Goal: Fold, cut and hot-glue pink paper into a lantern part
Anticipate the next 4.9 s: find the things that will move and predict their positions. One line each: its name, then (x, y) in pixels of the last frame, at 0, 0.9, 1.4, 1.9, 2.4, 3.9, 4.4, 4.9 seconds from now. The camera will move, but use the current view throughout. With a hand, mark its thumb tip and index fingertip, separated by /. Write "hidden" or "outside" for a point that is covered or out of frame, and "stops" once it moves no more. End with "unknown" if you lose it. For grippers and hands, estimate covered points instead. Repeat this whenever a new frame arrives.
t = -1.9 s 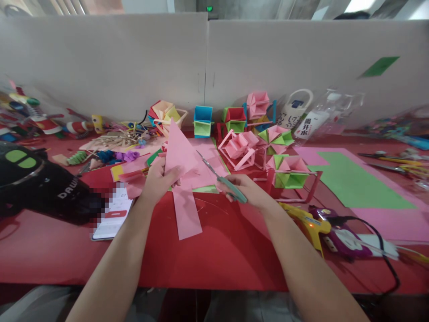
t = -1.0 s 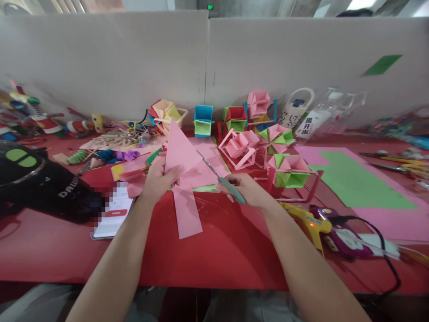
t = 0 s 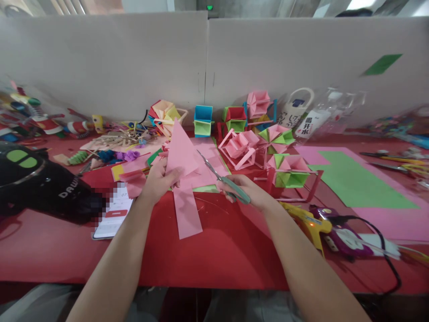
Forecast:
folded pink paper sheet: (182, 157) (186, 157) (189, 159) (189, 159) (188, 159) (183, 167) (181, 164) (180, 162)
right hand: (217, 184)/(223, 192) (216, 184)/(221, 190) (214, 183)/(221, 191) (212, 184)/(221, 191) (211, 184)/(221, 191) (208, 189)/(220, 192) stops

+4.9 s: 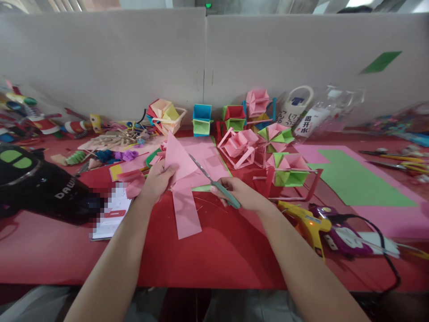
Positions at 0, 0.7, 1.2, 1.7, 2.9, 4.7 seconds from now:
folded pink paper sheet: (178, 161) (173, 159) (184, 163) (174, 159) (185, 172) (183, 179)
left hand: (179, 165)/(172, 173) (176, 162)/(168, 169) (185, 167)/(180, 173) (177, 164)/(171, 170) (189, 171)/(187, 172) (184, 166)/(180, 173)

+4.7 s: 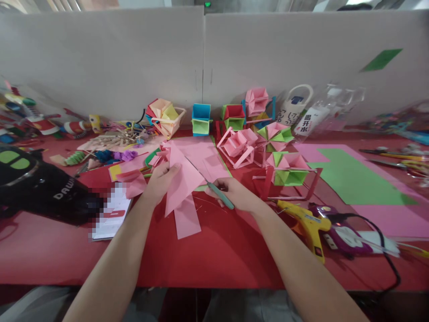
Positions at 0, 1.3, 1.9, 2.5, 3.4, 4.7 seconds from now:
left hand: (183, 166)/(179, 173) (180, 165)/(176, 174) (184, 168)/(180, 177) (182, 167)/(180, 174) (173, 161)/(172, 169) (185, 166)/(175, 179)

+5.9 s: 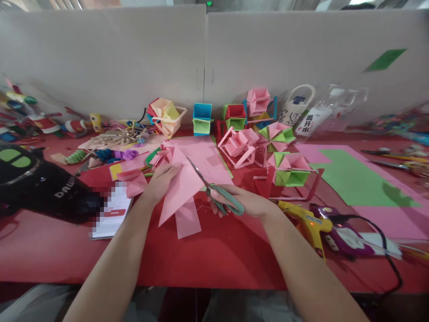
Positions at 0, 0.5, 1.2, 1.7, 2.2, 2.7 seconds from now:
folded pink paper sheet: (181, 185) (186, 191) (185, 192) (186, 193) (189, 193) (185, 193)
left hand: (183, 166)/(180, 176) (191, 171)/(184, 181) (190, 170)/(187, 180) (192, 172)/(190, 181) stops
right hand: (210, 194)/(212, 205) (207, 191)/(210, 200) (206, 200)/(208, 199) (204, 201)/(206, 198) stops

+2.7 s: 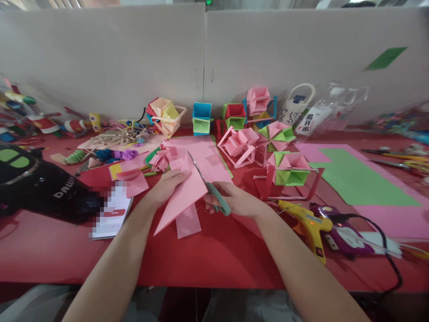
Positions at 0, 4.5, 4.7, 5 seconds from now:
folded pink paper sheet: (184, 192) (202, 185) (205, 185) (204, 172)
green-handled scissors: (208, 185) (228, 209) stops
right hand: (202, 202)/(208, 199) (221, 176)/(216, 172) (222, 176)/(215, 169) (229, 161)/(225, 161)

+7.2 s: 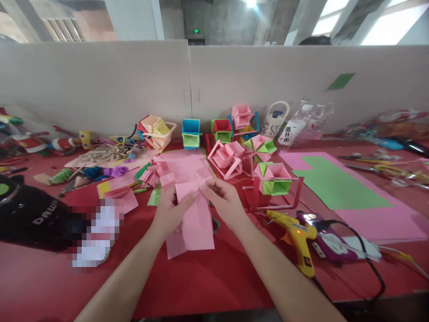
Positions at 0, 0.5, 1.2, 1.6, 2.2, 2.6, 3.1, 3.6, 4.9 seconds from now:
folded pink paper sheet: (196, 215) (193, 215) (201, 222) (197, 213) (199, 211) (201, 214) stops
left hand: (196, 192)/(193, 188) (195, 193)/(194, 190) (192, 192)/(193, 192) (182, 185)/(183, 187) (183, 185)/(184, 186) (189, 188)/(190, 183) (190, 189)/(190, 184) stops
right hand: (200, 187)/(204, 193) (198, 189)/(203, 200) (198, 190)/(205, 204) (194, 195)/(201, 193) (194, 196)/(200, 194) (197, 190)/(199, 197) (199, 190)/(200, 198) stops

